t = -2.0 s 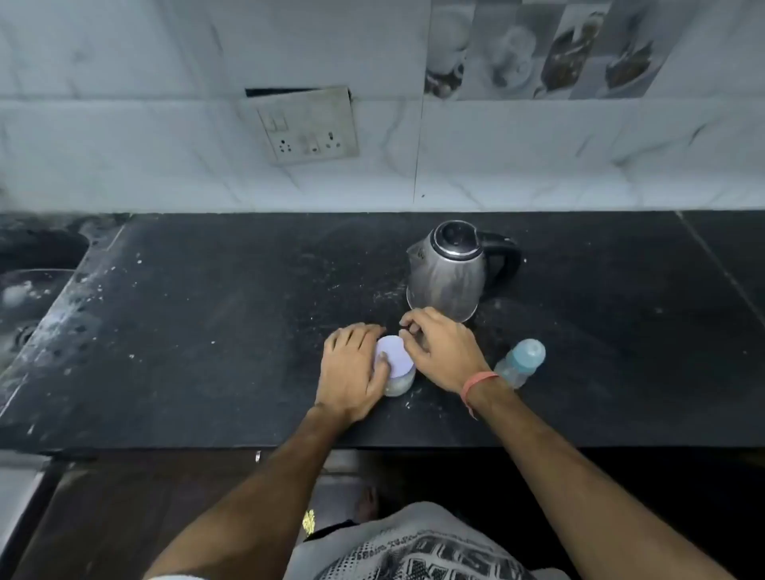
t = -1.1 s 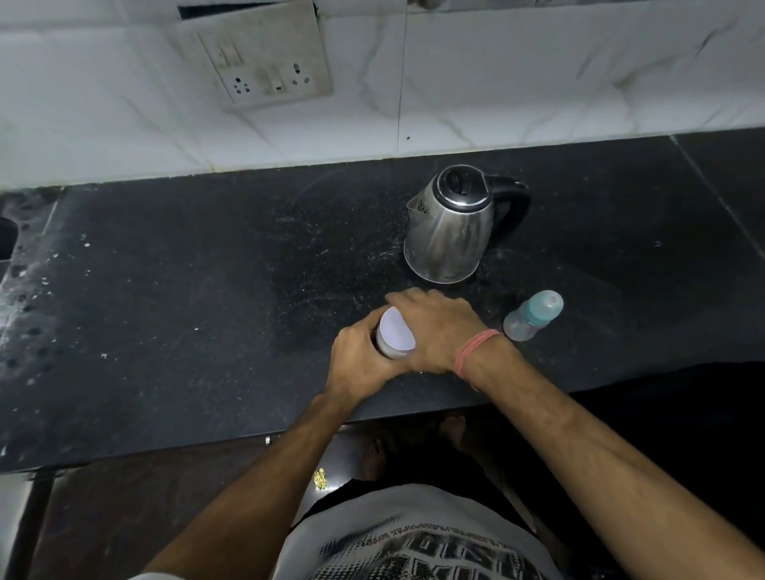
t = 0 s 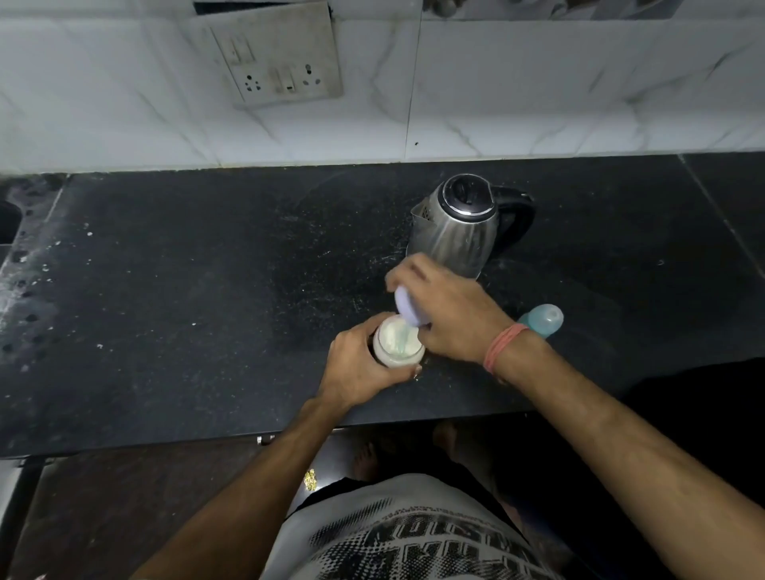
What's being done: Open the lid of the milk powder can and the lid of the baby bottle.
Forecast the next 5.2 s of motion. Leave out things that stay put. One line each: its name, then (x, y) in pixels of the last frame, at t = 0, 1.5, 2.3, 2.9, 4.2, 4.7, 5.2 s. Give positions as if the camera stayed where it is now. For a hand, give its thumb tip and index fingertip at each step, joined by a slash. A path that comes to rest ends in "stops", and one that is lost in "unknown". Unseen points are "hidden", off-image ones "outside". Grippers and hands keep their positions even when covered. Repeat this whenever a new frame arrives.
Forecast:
small milk powder jar: (398, 342) (382, 335) stops
round lavender lid: (410, 306) (430, 330) stops
clear baby bottle: (526, 325) (496, 337) (477, 353) (477, 346) (471, 342) (472, 337) (482, 337)
clear dome bottle cap: (547, 318) (525, 321) (537, 316) (539, 356) (546, 355) stops
teal bottle ring with nipple: (537, 322) (511, 326) (487, 340) (483, 334) (485, 328) (488, 324) (545, 312)
left hand: (421, 367)/(402, 323) (517, 364)/(497, 301) (500, 358)/(481, 328) (498, 353)/(479, 320) (486, 346)/(480, 325) (490, 353)/(481, 317) (488, 364)/(482, 314)
right hand: (424, 327)/(394, 286) (513, 332)/(518, 301) (534, 325)/(534, 296) (539, 372)/(531, 321) (476, 335)/(495, 318) (483, 338)/(487, 319) (538, 330)/(539, 306)

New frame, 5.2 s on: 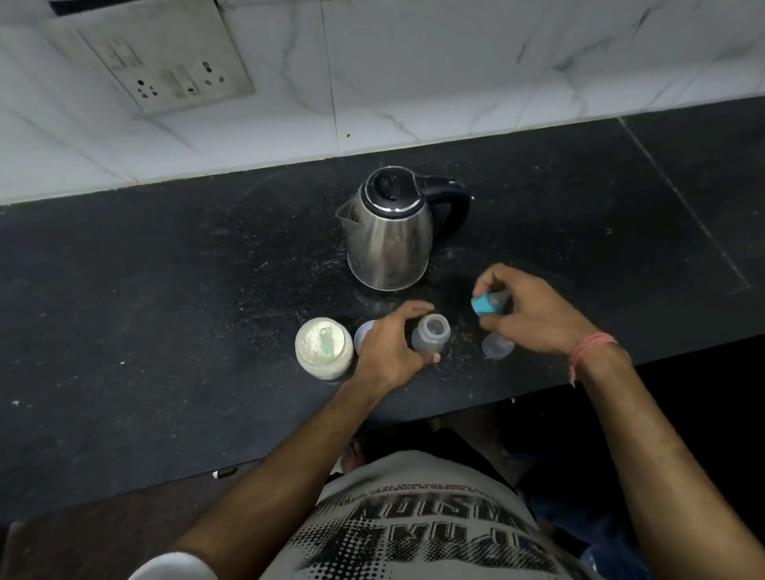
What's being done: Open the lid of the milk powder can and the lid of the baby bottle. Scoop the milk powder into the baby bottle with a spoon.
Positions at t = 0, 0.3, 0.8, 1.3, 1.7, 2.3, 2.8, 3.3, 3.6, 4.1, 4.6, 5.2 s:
small milk powder jar: (324, 348) (324, 348) (320, 343) (335, 353) (330, 362) (335, 364) (339, 362) (331, 363) stops
teal bottle ring with nipple: (486, 304) (470, 346) (460, 364) stops
pale green measuring spoon: (326, 341) (326, 341) (326, 341) (326, 341) (331, 361) (340, 358) (347, 356) (327, 366) (337, 359) (337, 359) (324, 364) (337, 362)
left hand: (440, 362)/(429, 311) (452, 378)/(416, 290) (354, 335)/(312, 298) (360, 370)/(307, 348) (360, 373)/(317, 337) (359, 377)/(324, 337) (361, 378)/(321, 336) (345, 377)/(313, 339) (350, 377)/(313, 337) (351, 373)/(313, 334) (342, 372)/(313, 335) (353, 375)/(313, 336)
right hand: (482, 323)/(479, 299) (465, 364)/(468, 329) (449, 378)/(459, 338) (344, 328)/(330, 322) (325, 342)/(309, 338) (333, 369)/(344, 364) (354, 355)/(359, 344) (332, 368)/(333, 365) (345, 364)/(348, 362) (352, 356)/(356, 356) (332, 367)/(332, 364) (354, 360)/(359, 355)

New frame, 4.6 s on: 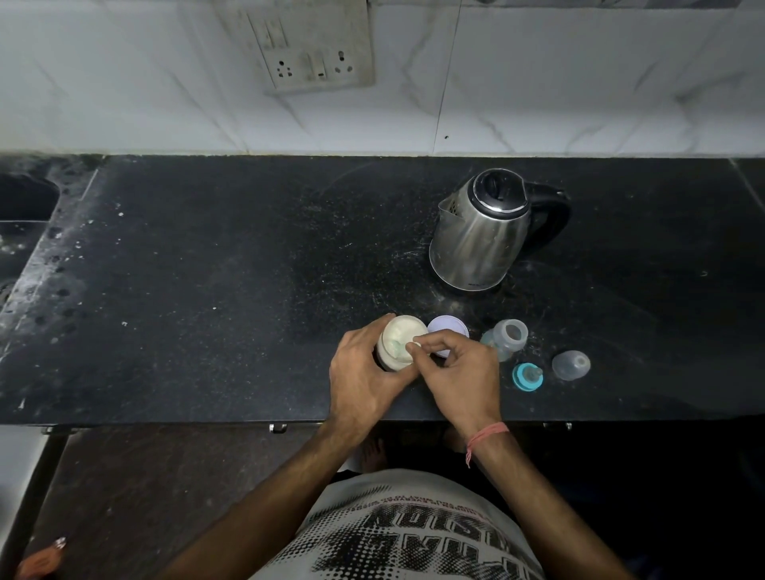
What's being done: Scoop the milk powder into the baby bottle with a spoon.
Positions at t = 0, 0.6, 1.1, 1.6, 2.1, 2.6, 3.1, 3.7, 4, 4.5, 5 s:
pale green measuring spoon: (404, 344) (418, 345) (426, 341) (513, 323) (568, 327) (550, 327) (548, 326) (552, 326) (560, 321) (562, 321) (563, 303)
left hand: (421, 355)/(397, 316) (432, 360)/(398, 316) (433, 362)/(398, 317) (488, 355)/(463, 284) (529, 361)/(507, 303) (522, 354)/(510, 320) (520, 353)/(510, 322) (522, 355)/(510, 323) (521, 356)/(510, 322) (519, 353)/(509, 321) (488, 338)/(465, 275)
right hand: (412, 348)/(414, 346) (435, 346)/(441, 342) (447, 343)/(452, 343) (540, 342)/(535, 340) (593, 350)/(589, 347) (557, 348)/(564, 341) (564, 355)/(556, 340) (569, 357)/(560, 338) (564, 348)/(562, 334) (560, 348)/(560, 335) (570, 329)/(572, 319)

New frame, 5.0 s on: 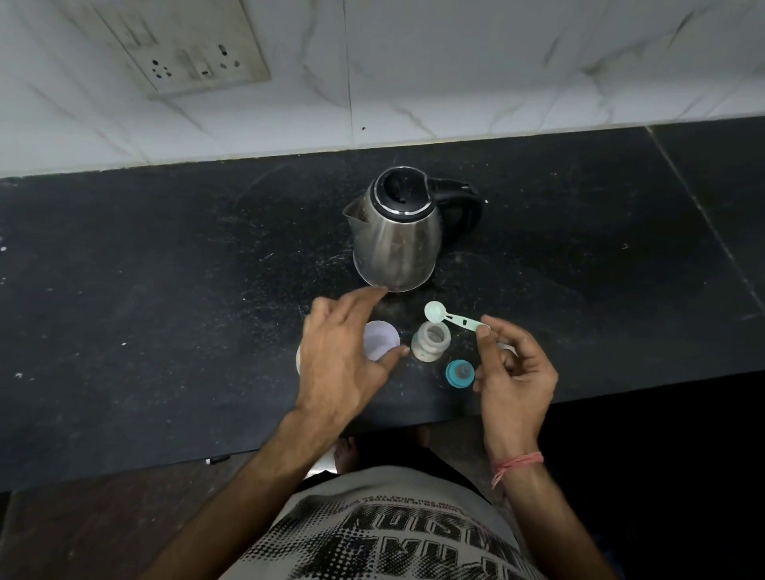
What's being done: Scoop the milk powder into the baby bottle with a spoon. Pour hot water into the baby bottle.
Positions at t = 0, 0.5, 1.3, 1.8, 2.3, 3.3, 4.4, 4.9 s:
small milk powder jar: (299, 359) (322, 359) (310, 360) (317, 360) (320, 359) (303, 350) stops
clear baby bottle: (430, 342) (430, 342) (430, 342) (430, 342) (430, 342) (430, 342) (412, 308) (382, 291)
pale green measuring spoon: (452, 318) (333, 356) (311, 364) (306, 358) stops
left hand: (406, 348)/(376, 285) (359, 376)/(303, 311) (339, 374)/(311, 319) (345, 378)/(322, 340) (347, 381)/(320, 345) (337, 360)/(290, 337) (432, 310)/(404, 286) (402, 287)/(370, 276)
right hand: (482, 330)/(483, 320) (351, 352)/(345, 346) (322, 360)/(311, 356) (330, 356)/(340, 339) (331, 353)/(338, 339) (357, 336)/(360, 325) (478, 217)/(480, 202) (460, 148)/(441, 192)

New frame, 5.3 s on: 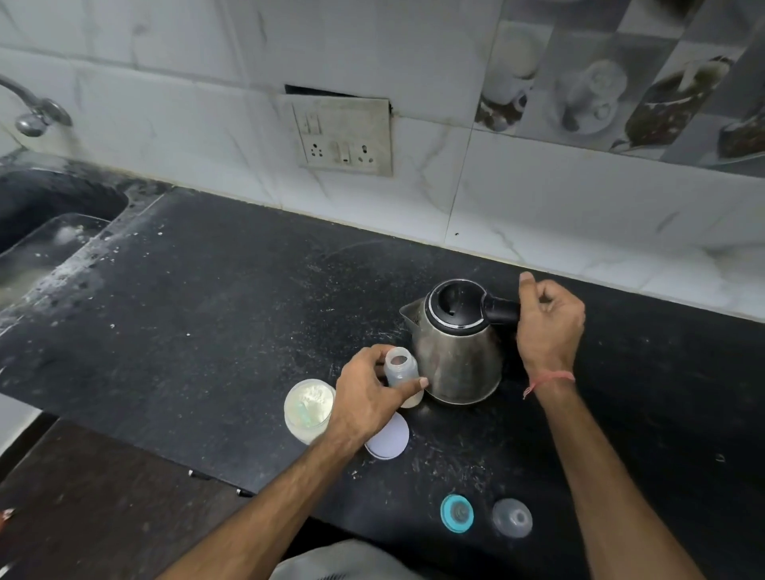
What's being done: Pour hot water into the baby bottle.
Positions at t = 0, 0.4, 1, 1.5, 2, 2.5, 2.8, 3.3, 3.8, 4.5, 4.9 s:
clear baby bottle: (403, 377) (422, 361) (439, 359) (439, 361) (441, 363) (441, 365) (440, 367) (441, 368) (442, 372) stops
steel electric kettle: (459, 343) (514, 355) (532, 366) (533, 367) (536, 368) (537, 370) (537, 374) (537, 376) (538, 380) stops
left hand: (425, 381)/(401, 356) (448, 377)/(427, 345) (464, 377)/(449, 338) (465, 380)/(450, 343) (465, 386)/(453, 347) (465, 390)/(448, 352) (462, 391)/(446, 353) (461, 397)/(447, 357) (463, 401)/(448, 364) stops
right hand: (526, 274)/(532, 318) (593, 266)/(611, 318) (589, 272)/(618, 317) (574, 273)/(606, 311) (566, 276)/(612, 318) (562, 278)/(615, 321) (559, 283)/(613, 325) (554, 283)/(609, 325) (555, 287)/(608, 330) stops

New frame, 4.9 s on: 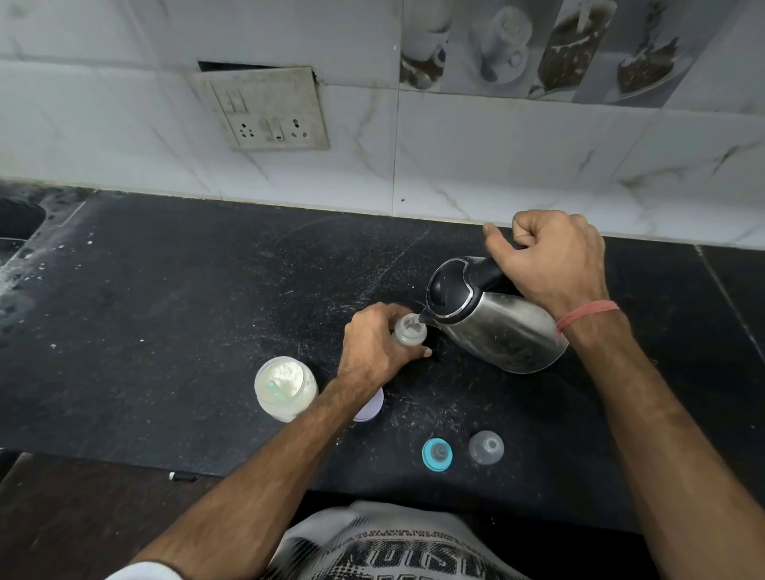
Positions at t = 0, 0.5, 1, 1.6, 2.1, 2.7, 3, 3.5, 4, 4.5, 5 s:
clear baby bottle: (409, 331) (408, 332) (406, 332) (407, 331) (406, 331) (407, 332) (408, 330) (407, 330) (403, 331) (404, 359) (405, 375)
steel electric kettle: (493, 316) (487, 315) (483, 315) (486, 314) (485, 315) (486, 320) (488, 319) (487, 321) (477, 306) (445, 295) (435, 298)
left hand: (430, 352)/(413, 324) (429, 351)/(411, 325) (426, 350)/(410, 328) (428, 350)/(411, 324) (426, 351)/(409, 321) (427, 353)/(410, 324) (427, 352)/(409, 320) (426, 351)/(410, 321) (428, 348)/(407, 320) (429, 376)/(405, 347) (431, 394)/(408, 359)
right hand: (491, 228)/(539, 255) (487, 225)/(534, 253) (483, 228)/(528, 255) (486, 228)/(532, 253) (485, 228)/(531, 256) (487, 231)/(532, 260) (488, 230)/(533, 259) (495, 233)/(538, 264) (538, 231)/(566, 269) (524, 240)/(528, 271) (517, 238)/(506, 269)

